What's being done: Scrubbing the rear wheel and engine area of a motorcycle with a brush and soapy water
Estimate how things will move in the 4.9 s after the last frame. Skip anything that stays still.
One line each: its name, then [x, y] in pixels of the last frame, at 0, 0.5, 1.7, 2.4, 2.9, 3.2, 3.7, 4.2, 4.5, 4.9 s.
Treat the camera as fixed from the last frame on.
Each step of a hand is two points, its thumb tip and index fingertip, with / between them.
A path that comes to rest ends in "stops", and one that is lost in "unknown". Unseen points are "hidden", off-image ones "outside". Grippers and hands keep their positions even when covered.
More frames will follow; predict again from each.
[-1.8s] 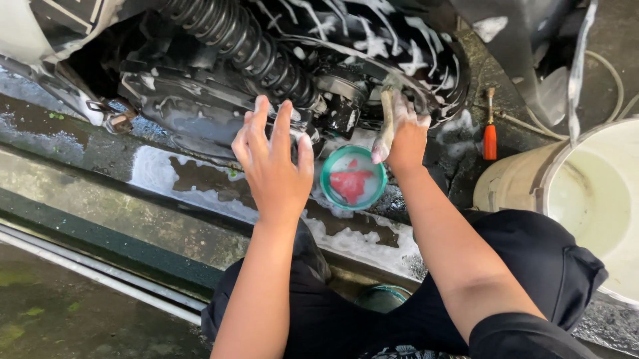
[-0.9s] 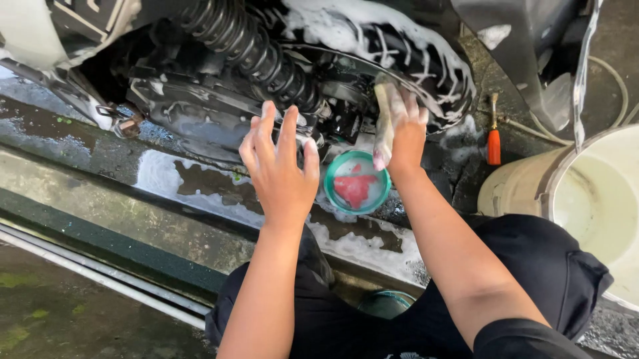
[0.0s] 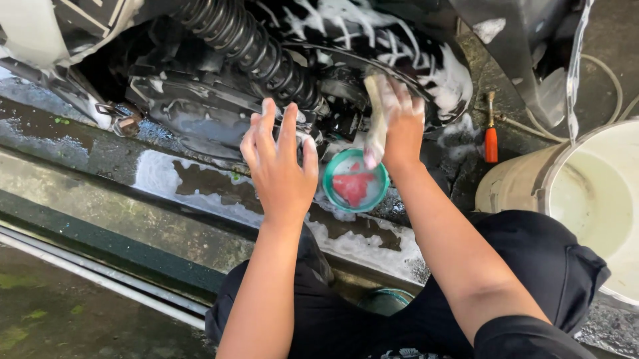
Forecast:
wooden-handled cleaning brush: [376, 118] [387, 126] [401, 111] [392, 120] [393, 108] [392, 111] [360, 118] [385, 118] [391, 117] [396, 137]
motorcycle rear wheel: [377, 68] [373, 67] [381, 67] [374, 69] [376, 70] [375, 72] [379, 65] [371, 65] [371, 68] [369, 78]
right hand: [382, 106]/[379, 81] [389, 118]/[397, 92] [396, 118]/[396, 90] [390, 111]/[392, 85] [388, 115]/[398, 93] [385, 120]/[387, 97] [357, 113]/[351, 92] [391, 115]/[392, 98] [390, 118]/[396, 102] [374, 156]/[382, 149]

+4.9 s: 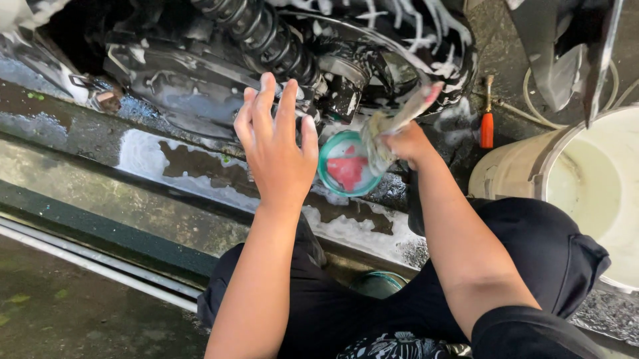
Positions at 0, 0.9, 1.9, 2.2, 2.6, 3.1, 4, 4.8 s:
wooden-handled cleaning brush: [396, 122] [353, 148] [358, 142] [358, 144] [364, 149] [370, 156] stops
pink sponge: [345, 171] [345, 171] [345, 171] [345, 171] hidden hidden [363, 152] [364, 131]
left hand: [306, 116]/[295, 84] [314, 114]/[305, 81] [314, 118]/[302, 85] [316, 119]/[303, 86] [315, 119]/[304, 86] [316, 116]/[305, 84] [366, 176]/[348, 140] [357, 171]/[350, 139]
right hand: [373, 141]/[382, 134] [356, 162]/[361, 159] [364, 151]/[375, 145] [347, 167]/[348, 167] [349, 181]/[350, 180] [358, 172]/[357, 174] [381, 147]/[387, 136] [357, 129]/[368, 118]

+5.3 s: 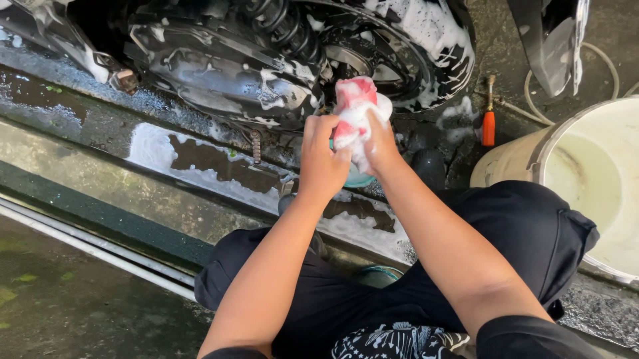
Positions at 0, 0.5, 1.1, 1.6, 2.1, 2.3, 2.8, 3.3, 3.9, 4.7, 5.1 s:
pink sponge: [356, 113] [352, 126] [354, 143] [363, 143] [362, 87] [358, 106] [350, 111] [366, 97] [366, 99] [325, 119] [325, 130]
left hand: [341, 150]/[342, 128] [342, 151]/[343, 135] [360, 133]/[340, 129] [352, 132]/[342, 126] [350, 112]/[348, 89] [336, 103]/[337, 81] [309, 89]/[309, 73] [302, 91]/[294, 64] [293, 87]/[268, 53] [282, 81]/[273, 53] [273, 82]/[271, 50]
right hand: [356, 111]/[358, 109] [362, 122]/[368, 105] [358, 135]/[362, 127] [352, 137]/[360, 119] [353, 91]/[366, 73] [355, 104]/[359, 86] [349, 107]/[352, 95] [370, 82]/[378, 81] [352, 102]/[376, 80] [314, 129]/[333, 86] [315, 141]/[331, 108]

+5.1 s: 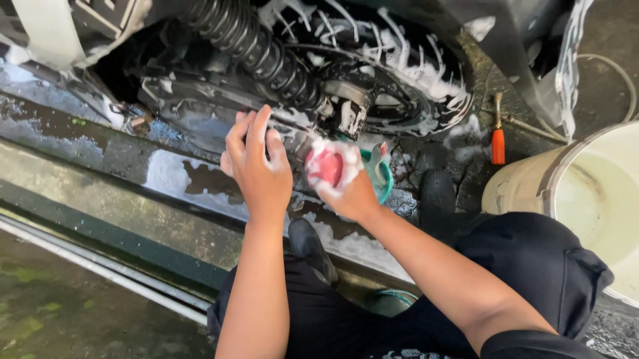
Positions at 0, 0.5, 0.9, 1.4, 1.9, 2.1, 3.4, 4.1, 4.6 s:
pink sponge: [326, 165] [363, 123] [343, 143] [368, 121] [357, 91] [356, 98] [377, 104] [387, 114] [382, 97]
left hand: [272, 132]/[268, 105] [286, 135]/[264, 104] [289, 137]/[266, 107] [293, 143]/[265, 110] [299, 144]/[274, 112] stops
right hand: [316, 182]/[330, 149] [357, 129]/[376, 104] [336, 158]/[344, 121] [369, 118]/[376, 108] [360, 110]/[359, 91] [361, 114]/[370, 97] [373, 124]/[387, 103] [379, 127]/[394, 120] [376, 117]/[395, 79]

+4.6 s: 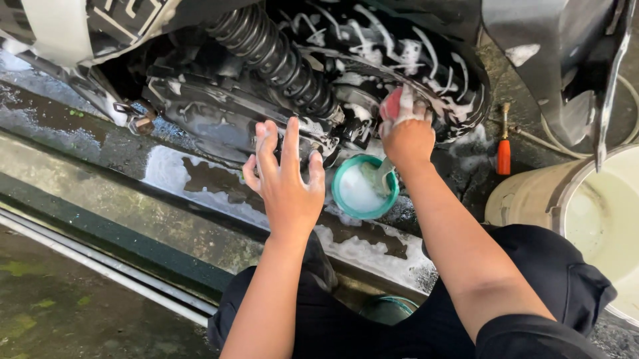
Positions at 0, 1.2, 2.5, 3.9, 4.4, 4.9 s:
pink sponge: [395, 105] [393, 101] [457, 104] [463, 95] [398, 80] [389, 66]
motorcycle rear wheel: [393, 80] [394, 77] [395, 83] [375, 80] [368, 92] [372, 87]
left hand: [317, 154]/[293, 118] [320, 155]/[300, 121] [318, 150]/[307, 137] [256, 141]/[260, 124] [294, 147]/[275, 128] [306, 147]/[293, 129]
right hand: [388, 124]/[409, 87] [386, 119]/[410, 87] [427, 115]/[483, 81] [445, 97]/[471, 96] [385, 79]/[402, 63] [373, 70]/[399, 55]

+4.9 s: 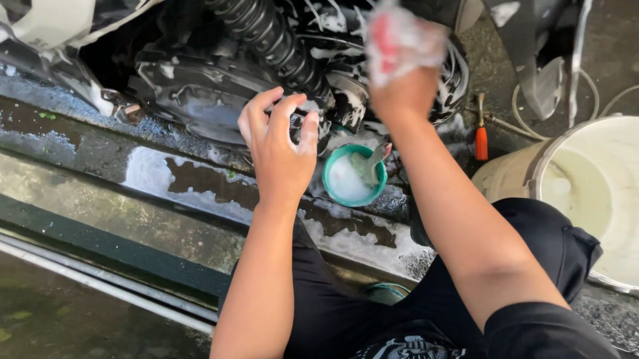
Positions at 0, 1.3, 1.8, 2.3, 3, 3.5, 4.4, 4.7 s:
pink sponge: [391, 42] [438, 65] [419, 60] [449, 99] [435, 76] [373, 40] [411, 58] [450, 100]
motorcycle rear wheel: [374, 65] [388, 63] [385, 64] [379, 62] [382, 61] [388, 62] [376, 57] [372, 63]
left hand: [316, 119]/[304, 100] [319, 121]/[315, 105] [319, 128]/[315, 109] [318, 130]/[314, 106] [320, 135]/[318, 105] [323, 130]/[320, 106] [318, 132]/[315, 103] [321, 134]/[314, 102]
right hand: [376, 45]/[401, 32] [424, 78]/[442, 65] [394, 59]/[399, 48] [435, 116]/[470, 83] [429, 76]/[456, 64] [357, 61]/[384, 41] [399, 61]/[428, 49] [435, 106]/[464, 90]

